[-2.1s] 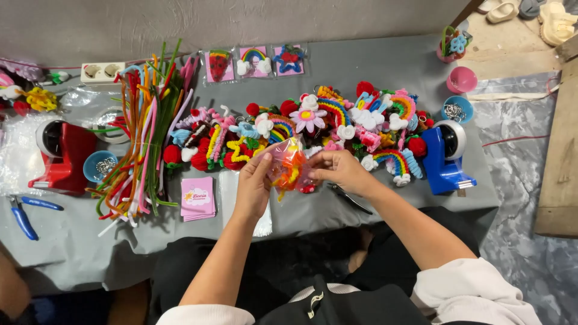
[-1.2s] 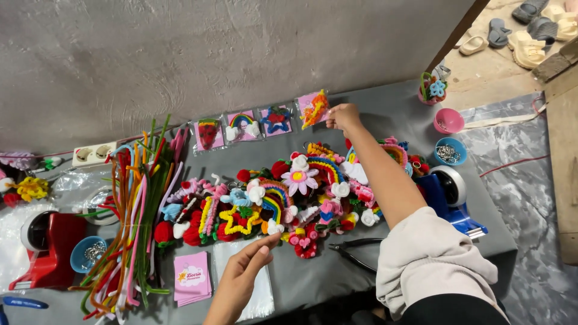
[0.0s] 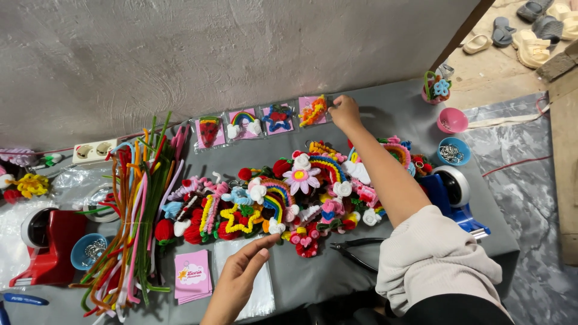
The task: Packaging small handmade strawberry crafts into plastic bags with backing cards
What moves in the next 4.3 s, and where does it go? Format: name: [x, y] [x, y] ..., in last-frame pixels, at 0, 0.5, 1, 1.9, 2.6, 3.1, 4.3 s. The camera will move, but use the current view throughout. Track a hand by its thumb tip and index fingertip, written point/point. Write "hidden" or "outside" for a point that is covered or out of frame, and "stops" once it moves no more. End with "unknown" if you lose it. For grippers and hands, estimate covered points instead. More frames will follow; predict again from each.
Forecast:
pink backing card: [191, 272] [191, 272] [191, 272] [191, 272] [248, 257] [298, 238] [309, 191]
clear plastic bag: [246, 278] [246, 278] [246, 278] [246, 278] [246, 278] [246, 278] [237, 288]
left hand: [267, 250]/[279, 236] [241, 251]/[254, 238] [148, 235]/[147, 234] [160, 268]/[153, 270] [242, 255]/[243, 256] [257, 244]/[256, 243] [244, 267]/[245, 261]
right hand: [330, 107]/[333, 103] [322, 190]/[321, 180] [316, 224]/[317, 213] [314, 250]/[316, 237] [297, 254]/[296, 247] [315, 226]/[314, 223] [337, 187]/[339, 177]

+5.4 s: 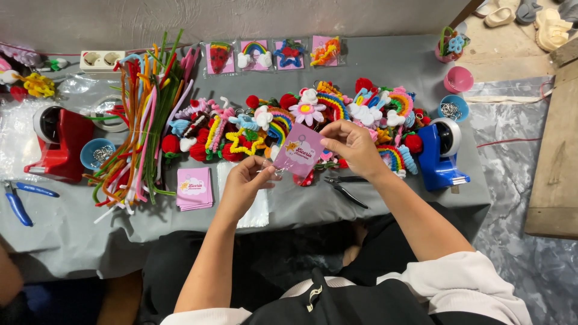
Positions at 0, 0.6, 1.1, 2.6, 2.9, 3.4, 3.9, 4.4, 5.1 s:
pink backing card: [300, 150] [299, 161] [296, 177] [265, 175] [252, 171] [252, 169] [238, 171] [247, 168] [254, 186]
clear plastic bag: [275, 178] [290, 176] [294, 186] [265, 173] [252, 168] [252, 165] [238, 167] [246, 164] [254, 182]
left hand: [276, 168]/[274, 168] [288, 167]/[288, 165] [294, 177]/[294, 178] [258, 162]/[258, 160] [243, 159]/[244, 156] [244, 156]/[245, 153] [227, 159]/[228, 156] [238, 160]/[240, 152] [244, 177]/[238, 174]
right hand: [321, 141]/[321, 132] [311, 156]/[309, 140] [309, 168]/[300, 155] [336, 129]/[330, 117] [362, 111]/[357, 104] [323, 129]/[327, 127] [324, 133]/[329, 128] [330, 134]/[337, 132] [316, 136]/[323, 124]

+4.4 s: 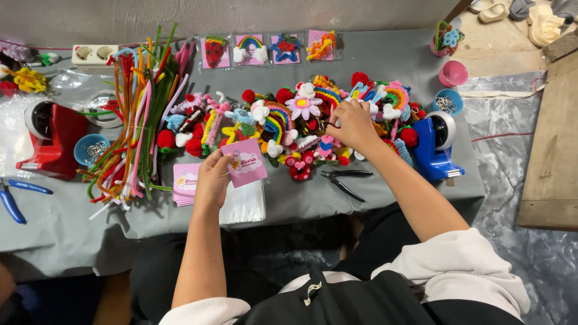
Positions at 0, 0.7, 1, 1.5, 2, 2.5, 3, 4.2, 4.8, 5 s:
pink backing card: [245, 162] [252, 181] stops
clear plastic bag: [244, 159] [252, 177] [247, 173] stops
brown and yellow craft with red ball: [315, 127] [315, 127] [322, 125] [338, 123] [300, 143] [297, 144] [297, 147] [274, 146] stops
left hand: [235, 155]/[237, 148] [242, 173]/[235, 170] [244, 162]/[222, 146] [298, 164]/[296, 158] [299, 146]/[299, 137] [297, 150]/[297, 139] [306, 160]/[301, 146] [284, 149]/[284, 144] stops
right hand: [327, 128]/[335, 127] [313, 131]/[320, 119] [320, 124]/[329, 118] [338, 124]/[344, 118] [304, 152]/[305, 130] [304, 148]/[299, 131] [307, 143]/[306, 143] [350, 199]/[358, 170] [341, 202]/[347, 165] [347, 181]/[331, 178]

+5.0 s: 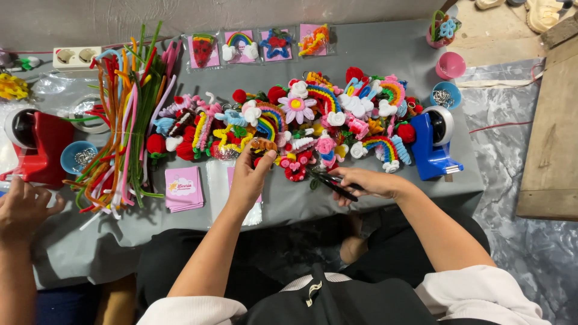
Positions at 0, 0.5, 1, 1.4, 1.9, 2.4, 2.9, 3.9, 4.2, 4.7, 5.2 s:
brown and yellow craft with red ball: [262, 148] [275, 157] [274, 161] [274, 163] [274, 163] [272, 162] [274, 165] [279, 168] [280, 169] [278, 168] [276, 164]
black cutting pliers: [334, 183] [319, 183] [314, 185] [315, 185] [313, 183] [311, 183] [317, 176] [318, 190] [319, 190] [318, 189] [317, 183]
left hand: [274, 151]/[274, 145] [282, 164]/[285, 159] [281, 168]/[286, 161] [283, 169]/[289, 164] [282, 170]/[287, 165] [282, 167]/[286, 164] [295, 178]/[286, 165] [296, 185]/[294, 170] [296, 185]/[295, 171] [296, 184]/[293, 170] [290, 173]/[289, 163]
right hand: [342, 181]/[327, 178] [338, 189]/[312, 198] [341, 195]/[312, 203] [338, 196]/[312, 202] [333, 196]/[313, 201] [333, 199]/[314, 204] [332, 200]/[310, 194] [329, 198]/[324, 210] [328, 198]/[325, 210] [325, 198]/[329, 212] [320, 194]/[321, 180]

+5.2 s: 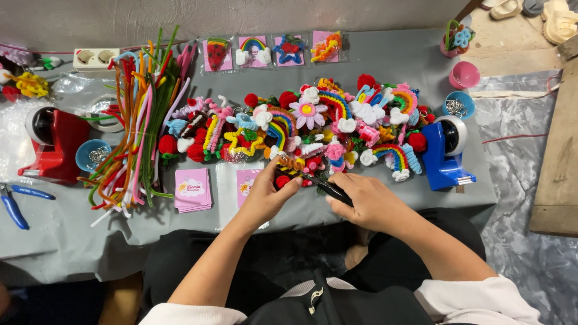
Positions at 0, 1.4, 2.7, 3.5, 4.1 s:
black cutting pliers: [330, 189] [329, 192] [324, 185] [336, 179] [336, 186]
left hand: [301, 178]/[300, 167] [300, 179]/[300, 168] [295, 174]/[294, 166] [292, 166]/[286, 161] [298, 171]/[299, 172]
right hand: [330, 200]/[331, 186] [329, 204]/[329, 211] [321, 195]/[333, 179] [335, 192]/[333, 171] [341, 196]/[336, 207]

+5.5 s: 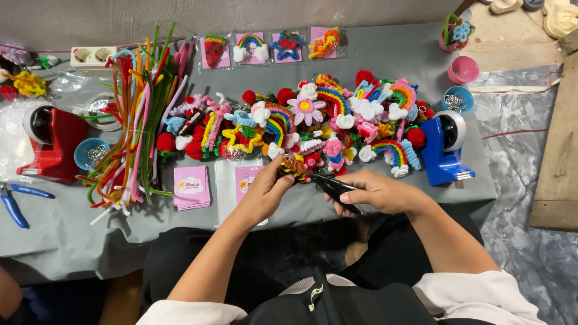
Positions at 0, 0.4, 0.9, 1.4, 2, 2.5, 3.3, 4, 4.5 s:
brown and yellow craft with red ball: [293, 168] [271, 153] [264, 148] [284, 155] [296, 166] [296, 166] [293, 164] [285, 155] [283, 156]
black cutting pliers: [335, 188] [340, 167] [300, 196] [302, 203] stops
left hand: [291, 176]/[297, 172] [273, 157]/[281, 150] [262, 154]/[271, 137] [292, 167]/[287, 144] [305, 177]/[302, 155] [300, 175]/[300, 156] [286, 167]/[295, 156] [281, 159]/[287, 145] [278, 161]/[284, 145]
right hand: [339, 196]/[330, 207] [336, 178]/[337, 162] [299, 209]/[307, 184] [304, 167]/[309, 162] [312, 156]/[318, 160] [305, 162]/[308, 163] [295, 173]/[296, 171] [295, 167]/[310, 180] [300, 164]/[299, 167]

